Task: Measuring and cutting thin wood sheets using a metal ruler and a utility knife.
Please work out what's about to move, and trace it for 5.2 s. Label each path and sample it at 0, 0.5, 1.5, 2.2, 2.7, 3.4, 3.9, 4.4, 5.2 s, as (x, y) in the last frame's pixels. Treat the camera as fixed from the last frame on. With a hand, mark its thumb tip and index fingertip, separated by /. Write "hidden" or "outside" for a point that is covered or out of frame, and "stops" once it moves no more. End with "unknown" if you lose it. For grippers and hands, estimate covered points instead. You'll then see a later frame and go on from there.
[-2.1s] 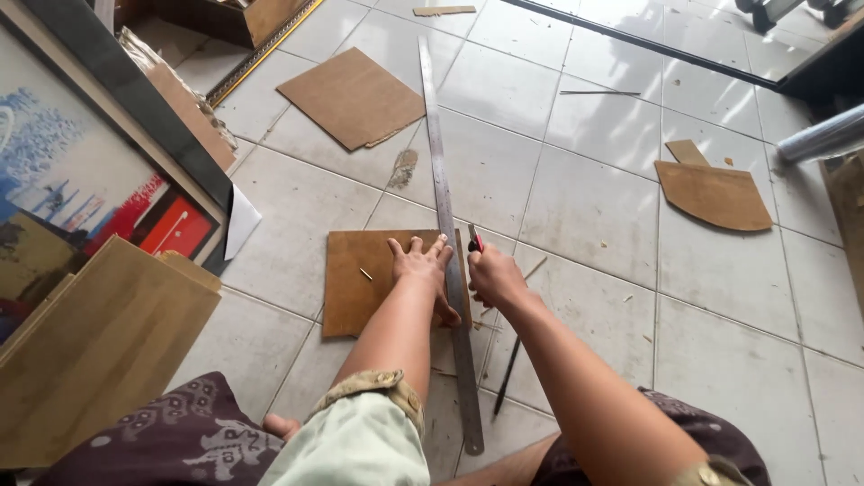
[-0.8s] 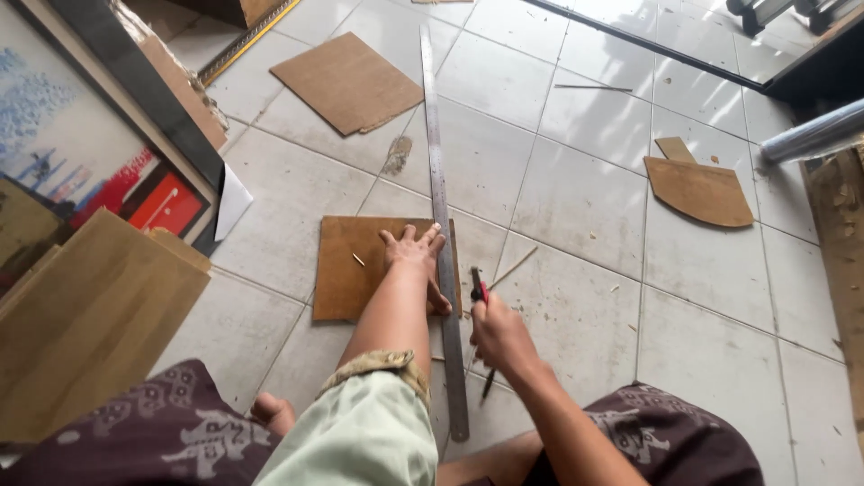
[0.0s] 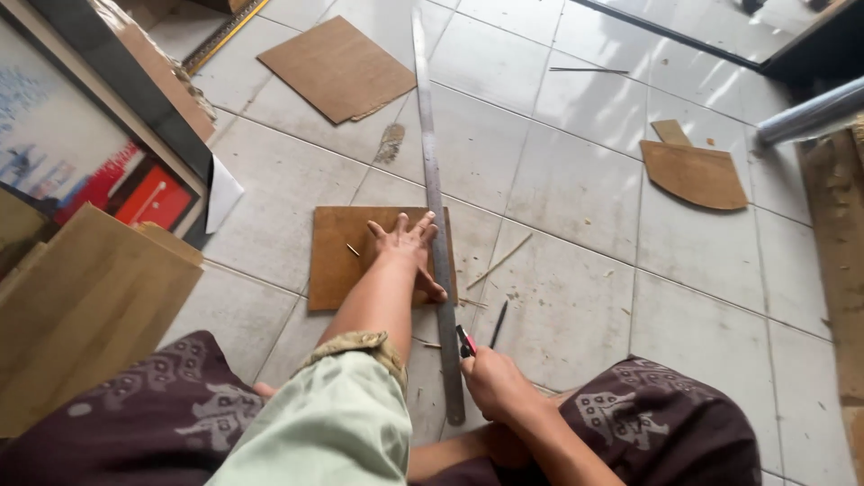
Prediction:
long metal ruler: (436, 213) (446, 213) (492, 163) (485, 156) stops
red utility knife: (467, 346) (476, 285) hidden (589, 279) stops
dark brown wood sheet: (374, 258) (390, 260) (393, 259) (431, 250) (440, 271) (433, 255) (426, 236) (298, 135) (78, 322)
thin pale wood strip: (451, 257) (451, 257) (461, 255) (514, 252) (520, 284) (664, 307) stops
left hand: (444, 298)/(431, 237) (448, 280)/(438, 240) (377, 263)/(331, 262) (369, 226)/(361, 250) (391, 231)/(367, 252) (388, 231)/(363, 250) (395, 228)/(371, 232) (222, 148)/(222, 148) (13, 445)/outside
right hand: (471, 364)/(474, 380) (445, 319)/(474, 306) (561, 276)/(586, 253) (515, 246)/(500, 251) (534, 236)/(527, 235) (535, 243)/(534, 238) (499, 260)/(500, 255) (438, 265)/(442, 265) (156, 263)/(168, 255)

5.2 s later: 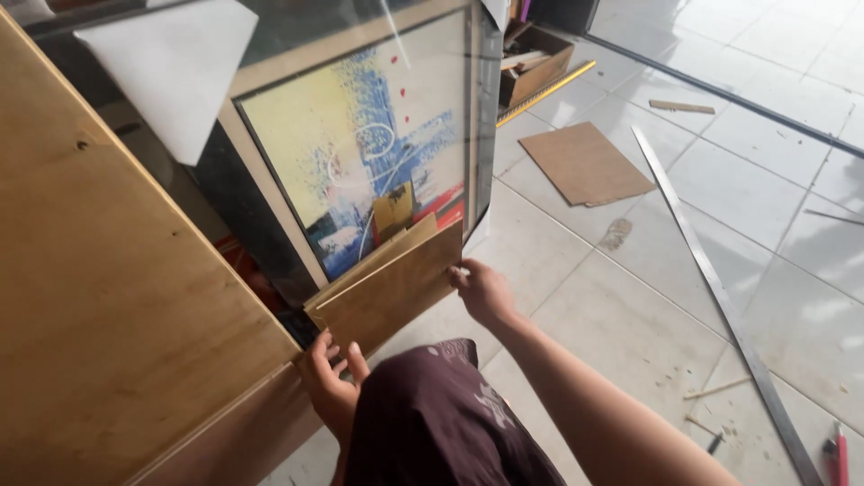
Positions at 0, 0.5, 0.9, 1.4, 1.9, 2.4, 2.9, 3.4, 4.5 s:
long metal ruler: (710, 275) (710, 275) (710, 275) (710, 275) (710, 275) (710, 275) (710, 275) (710, 275) (705, 298)
light brown wood sheet with ragged edge: (585, 165) (585, 165) (585, 165) (585, 165) (585, 165) (585, 165) (591, 186) (604, 260) (609, 344)
left hand: (355, 352)/(329, 333) (374, 362)/(332, 334) (363, 304)/(375, 300) (702, 334)/(676, 322) (644, 340)/(624, 278) (556, 210)/(557, 212) (552, 197)/(557, 203) (584, 220)/(564, 231) (612, 431)/(622, 385)
right hand: (453, 273)/(454, 271) (434, 281)/(446, 268) (516, 290)/(519, 313) (784, 355)/(767, 371) (753, 429)/(750, 425) (600, 261)/(610, 239) (553, 238)/(577, 214) (576, 342)/(595, 310) (771, 455)/(789, 445)

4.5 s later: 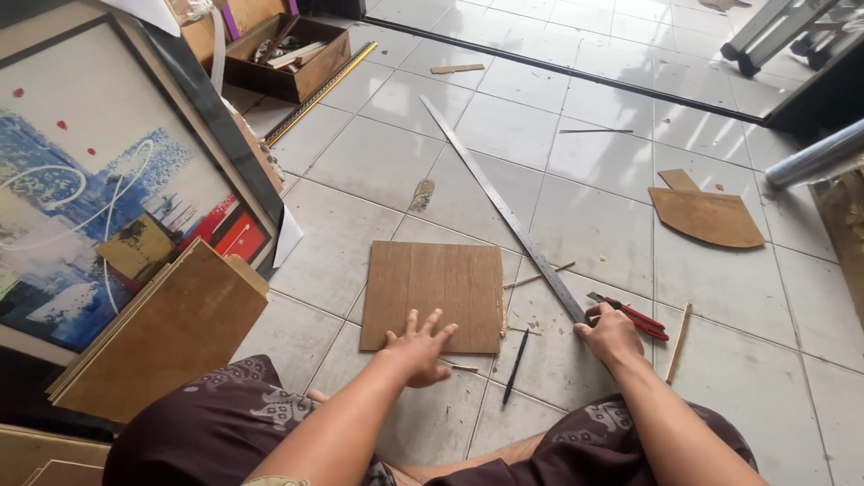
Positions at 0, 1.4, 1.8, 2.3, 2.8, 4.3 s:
long metal ruler: (512, 223) (524, 279) (594, 303) (582, 321) (583, 331) (581, 336)
light brown wood sheet with ragged edge: (433, 297) (443, 289) (440, 287) (406, 246) (408, 250) (421, 261)
left hand: (449, 373)/(451, 329) (386, 229)/(386, 228) (398, 335)/(403, 283) (437, 310)/(399, 286) (417, 307)/(391, 293) (385, 297)/(338, 278)
right hand: (579, 329)/(589, 315) (672, 314)/(693, 357) (635, 308)/(639, 327) (629, 322)/(644, 351) (626, 334)/(641, 358) (637, 341)/(656, 370)

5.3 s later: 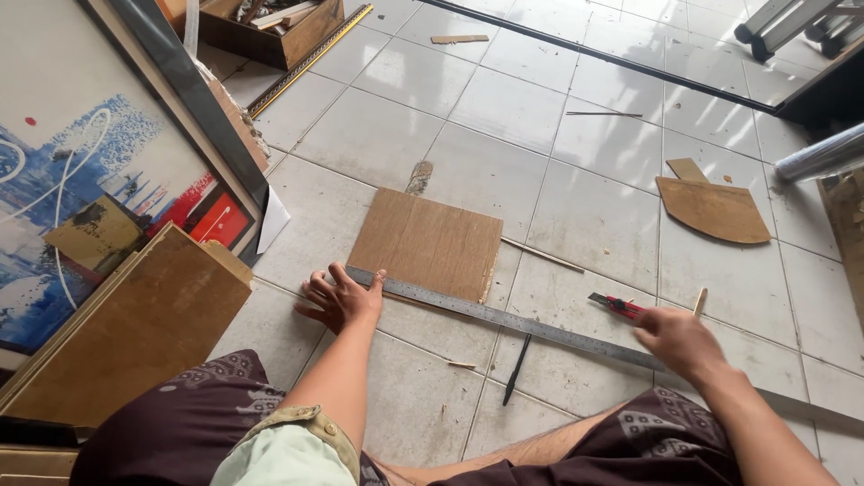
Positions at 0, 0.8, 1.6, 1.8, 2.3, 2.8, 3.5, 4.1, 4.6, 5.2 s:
long metal ruler: (594, 346) (588, 343) (582, 327) (579, 322) (567, 318) (561, 317) (563, 318) (583, 319) (602, 330) (593, 304)
black pen: (517, 369) (513, 303) (509, 302) (508, 296) (477, 247) (470, 258) (466, 260) (544, 308) (546, 307) (551, 287)
left hand: (384, 274)/(342, 274) (376, 270)/(341, 269) (377, 269)/(342, 270) (377, 269)/(342, 269) (376, 267)/(343, 268) (376, 266)/(343, 267) (377, 267)/(343, 267) (395, 276)/(362, 266) (468, 324)/(446, 314) (468, 315)/(450, 290)
right hand: (636, 332)/(636, 331) (497, 300)/(480, 287) (504, 323)/(496, 302) (494, 309)/(491, 289) (457, 257)/(450, 259) (450, 265)/(450, 273) (448, 266)/(450, 274) (554, 305)/(539, 302) (540, 320)/(543, 304) (545, 292)/(538, 280)

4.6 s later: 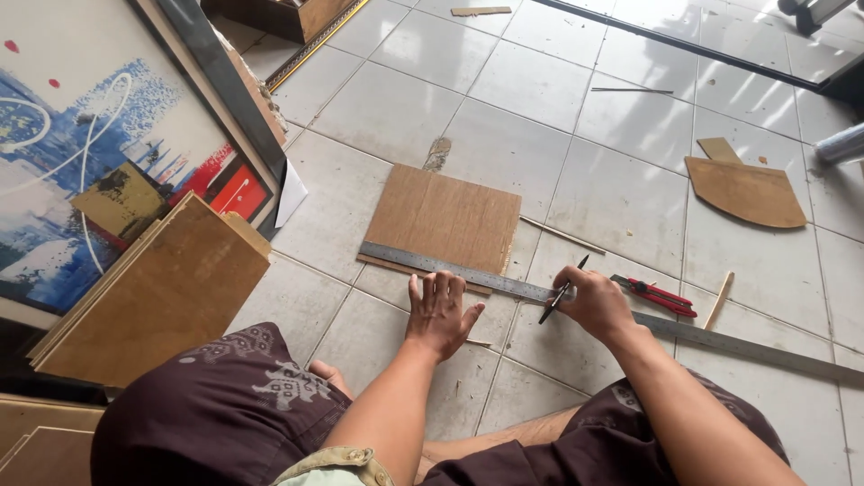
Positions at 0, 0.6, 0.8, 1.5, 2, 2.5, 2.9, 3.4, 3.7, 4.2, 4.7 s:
long metal ruler: (621, 316) (613, 289) (617, 288) (605, 295) (601, 291) (600, 294) (593, 291) (579, 281) (581, 291) stops
light brown wood sheet with ragged edge: (440, 227) (437, 225) (432, 257) (413, 278) stops
black pen: (563, 290) (570, 270) (569, 267) (551, 275) (550, 274) (552, 267) (523, 239) (496, 232) (499, 221) (487, 218) (482, 221)
left hand: (482, 305)/(460, 295) (483, 296)/(465, 271) (472, 284)/(452, 267) (438, 274)/(412, 251) (389, 217)/(360, 212) stops
right hand: (557, 304)/(560, 287) (563, 275)/(556, 262) (554, 270)/(558, 255) (535, 282)/(536, 267) (536, 283)/(537, 265) (534, 271)/(547, 263) (501, 210)/(480, 221) (477, 213)/(478, 199) (468, 221)/(463, 224) (461, 222)/(460, 231) (458, 227)/(458, 233)

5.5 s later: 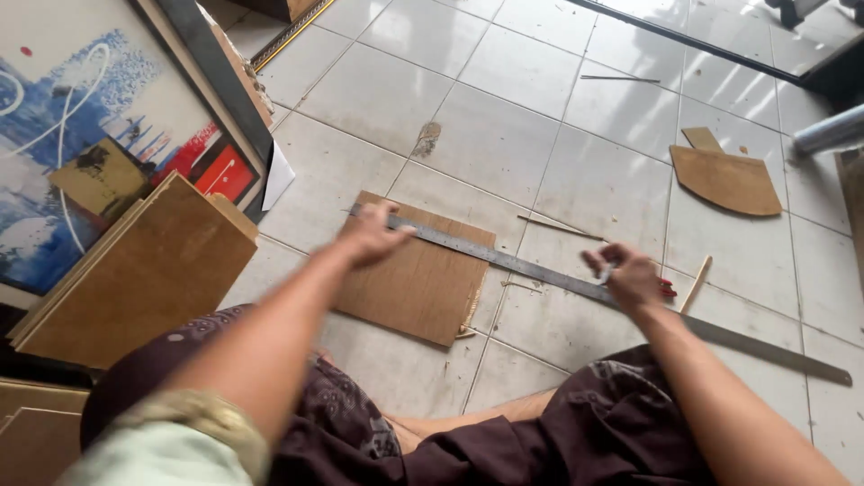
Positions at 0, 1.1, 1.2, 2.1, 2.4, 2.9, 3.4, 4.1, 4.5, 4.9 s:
long metal ruler: (581, 286) (562, 243) (553, 209) (442, 222) (447, 223) (447, 219) (449, 217) (446, 216) (443, 219) (441, 223)
light brown wood sheet with ragged edge: (409, 269) (413, 259) (412, 254) (414, 261) (421, 260) (428, 251) stops
black pen: (606, 271) (584, 257) (552, 206) (487, 286) (496, 285) (492, 291) (459, 318) (462, 320) (471, 333) (467, 334)
left hand: (410, 234)/(393, 212) (483, 266)/(469, 236) (505, 253)/(494, 233) (441, 262)/(436, 251) (445, 279)/(441, 247) (440, 256)/(434, 230) (451, 255)/(444, 218) (448, 255)/(441, 215) (444, 255)/(437, 218) (443, 256)/(435, 219)
right hand: (584, 255)/(594, 259) (564, 247)/(571, 240) (532, 200)/(539, 192) (479, 295)/(470, 258) (479, 281)/(482, 256) (483, 282)/(477, 262) (446, 327)/(445, 286) (449, 329)/(446, 294) (455, 336)/(470, 308) (450, 345)/(465, 306)

